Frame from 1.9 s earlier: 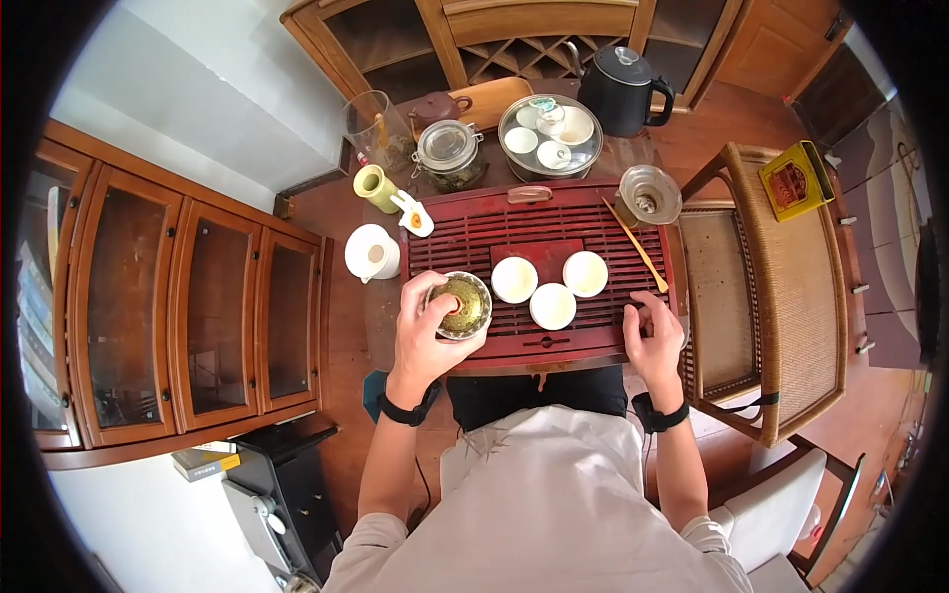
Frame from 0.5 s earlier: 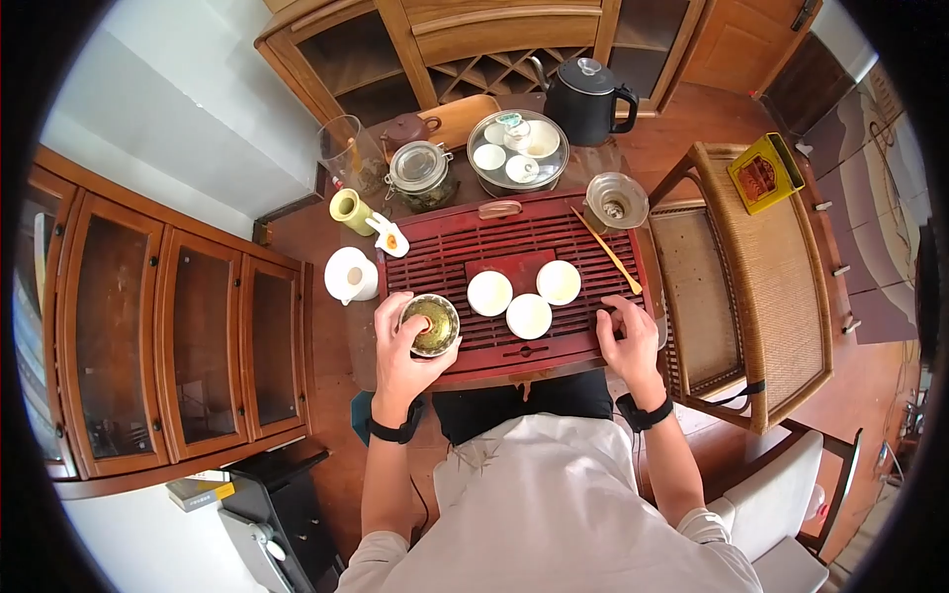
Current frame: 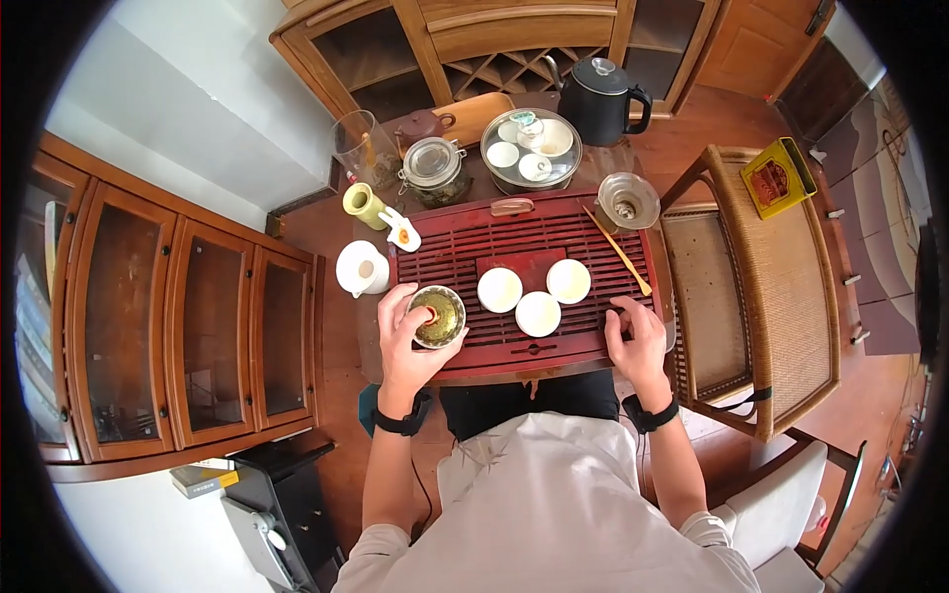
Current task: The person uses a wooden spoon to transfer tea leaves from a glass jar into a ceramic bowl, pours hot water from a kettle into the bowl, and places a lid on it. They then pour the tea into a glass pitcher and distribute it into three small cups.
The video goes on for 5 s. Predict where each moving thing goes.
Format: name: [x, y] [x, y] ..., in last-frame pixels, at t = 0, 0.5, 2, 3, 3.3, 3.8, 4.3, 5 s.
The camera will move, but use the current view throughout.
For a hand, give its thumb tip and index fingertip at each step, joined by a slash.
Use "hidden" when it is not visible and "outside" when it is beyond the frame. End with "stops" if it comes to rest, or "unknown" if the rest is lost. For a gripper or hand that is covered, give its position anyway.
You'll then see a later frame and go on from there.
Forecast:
patterned ceramic tea bowl (gaiwan): [434, 319] [469, 258] [573, 191] [610, 182] [614, 180] [622, 177] stops
gold patterned lid with red knob: [434, 316] [469, 253] [575, 186] [612, 180] [616, 179] [625, 176] stops
left hand: [460, 330]/[430, 311] [496, 279]/[471, 248] [589, 223]/[580, 177] [616, 213]/[621, 173] [617, 210]/[628, 173] [623, 206]/[637, 169] stops
right hand: [611, 313]/[613, 301] [612, 314]/[616, 302] [602, 231]/[642, 151] [607, 324]/[652, 279] [607, 322]/[652, 279] [611, 317]/[658, 270] [615, 239]/[682, 168] [607, 229]/[670, 161]

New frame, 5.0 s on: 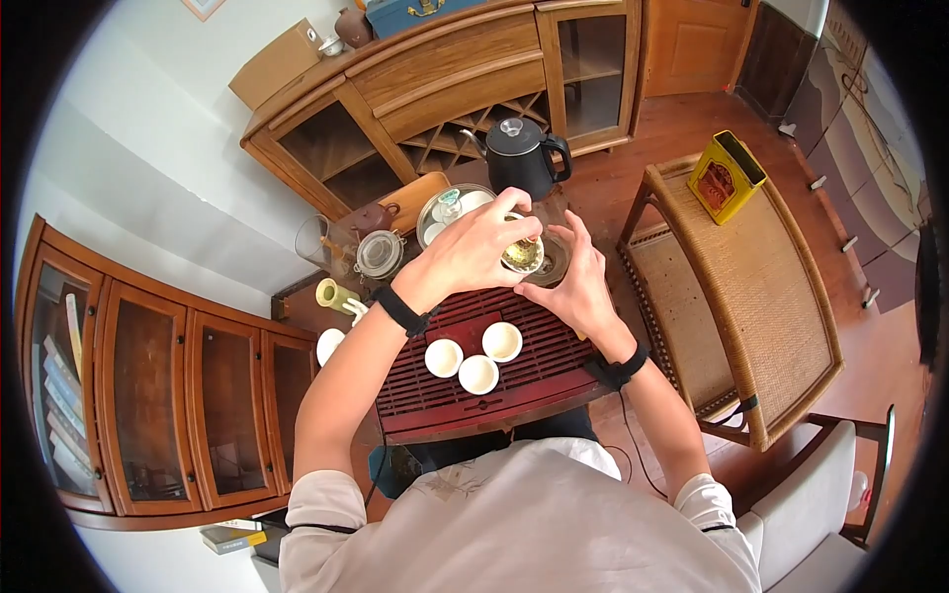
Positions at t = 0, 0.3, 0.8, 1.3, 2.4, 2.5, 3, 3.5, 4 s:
right hand: [523, 290]/[571, 210] [523, 291]/[569, 212] [546, 323]/[605, 255] [550, 364]/[581, 320] [549, 360]/[574, 322] stops

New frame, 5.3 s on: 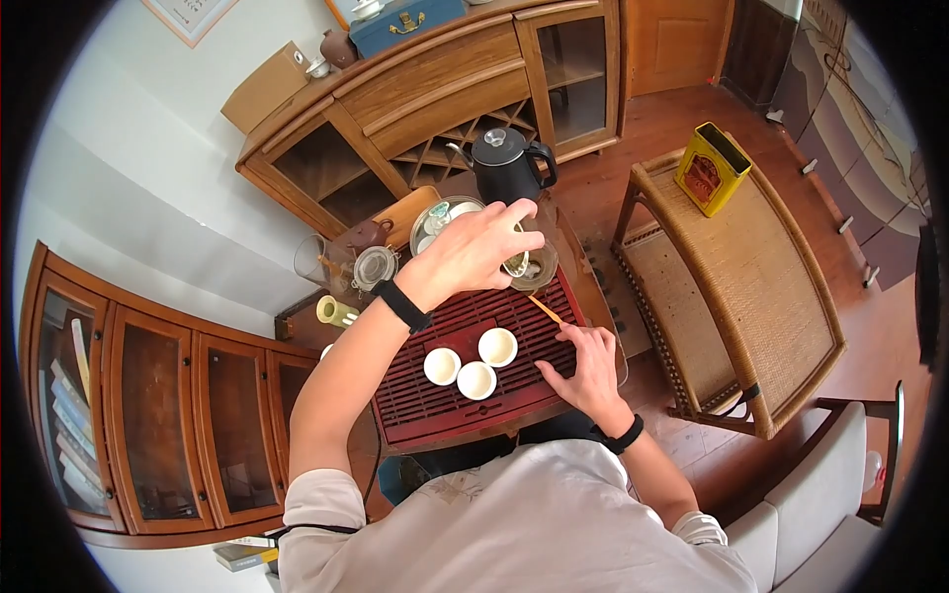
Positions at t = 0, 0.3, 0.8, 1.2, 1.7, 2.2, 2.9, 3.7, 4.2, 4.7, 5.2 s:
patterned ceramic tea bowl (gaiwan): [509, 252] [509, 251] [512, 251] [514, 254] [517, 254] [515, 253] [501, 254] [490, 254] [480, 254] stops
gold patterned lid with red knob: [517, 252] [518, 253] [521, 253] [523, 255] [525, 255] [521, 255] [504, 251] [491, 251] [481, 249] stops
left hand: [504, 274]/[530, 245] [505, 272]/[529, 245] [507, 268]/[533, 244] [506, 269]/[534, 244] [509, 269]/[537, 246] [507, 271]/[533, 246] [506, 278]/[505, 244] [513, 278]/[465, 209] [511, 278]/[442, 209] stops

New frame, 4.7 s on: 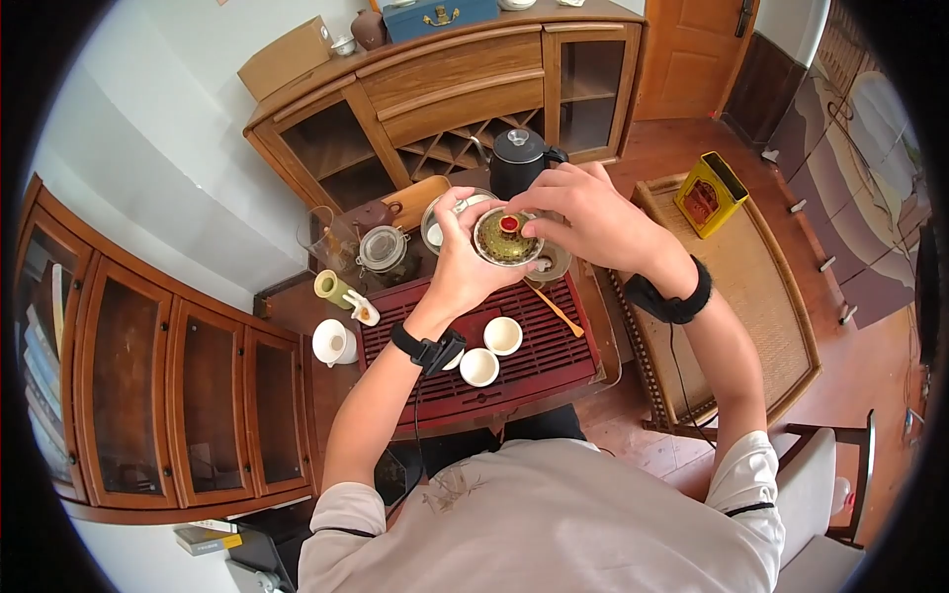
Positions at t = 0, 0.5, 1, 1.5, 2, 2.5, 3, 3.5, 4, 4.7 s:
patterned ceramic tea bowl (gaiwan): [507, 239] [513, 236] [517, 235] [519, 234] [516, 235] [519, 235] stops
gold patterned lid with red knob: [509, 234] [515, 232] [519, 230] [523, 231] [524, 232] [528, 234] [534, 237] stops
left hand: [535, 266]/[476, 191] [541, 263]/[475, 185] [542, 265]/[475, 187] [542, 265]/[488, 191] [536, 265]/[493, 191] [535, 268]/[506, 190] [535, 273]/[516, 195] [535, 274]/[520, 200] [537, 273]/[523, 199] [536, 273]/[525, 194]
right hand: [531, 230]/[513, 209] [530, 224]/[506, 209] [533, 221]/[516, 206] [538, 220]/[530, 215] [539, 221]/[534, 211] [546, 227]/[541, 217] [553, 234]/[547, 222] stops

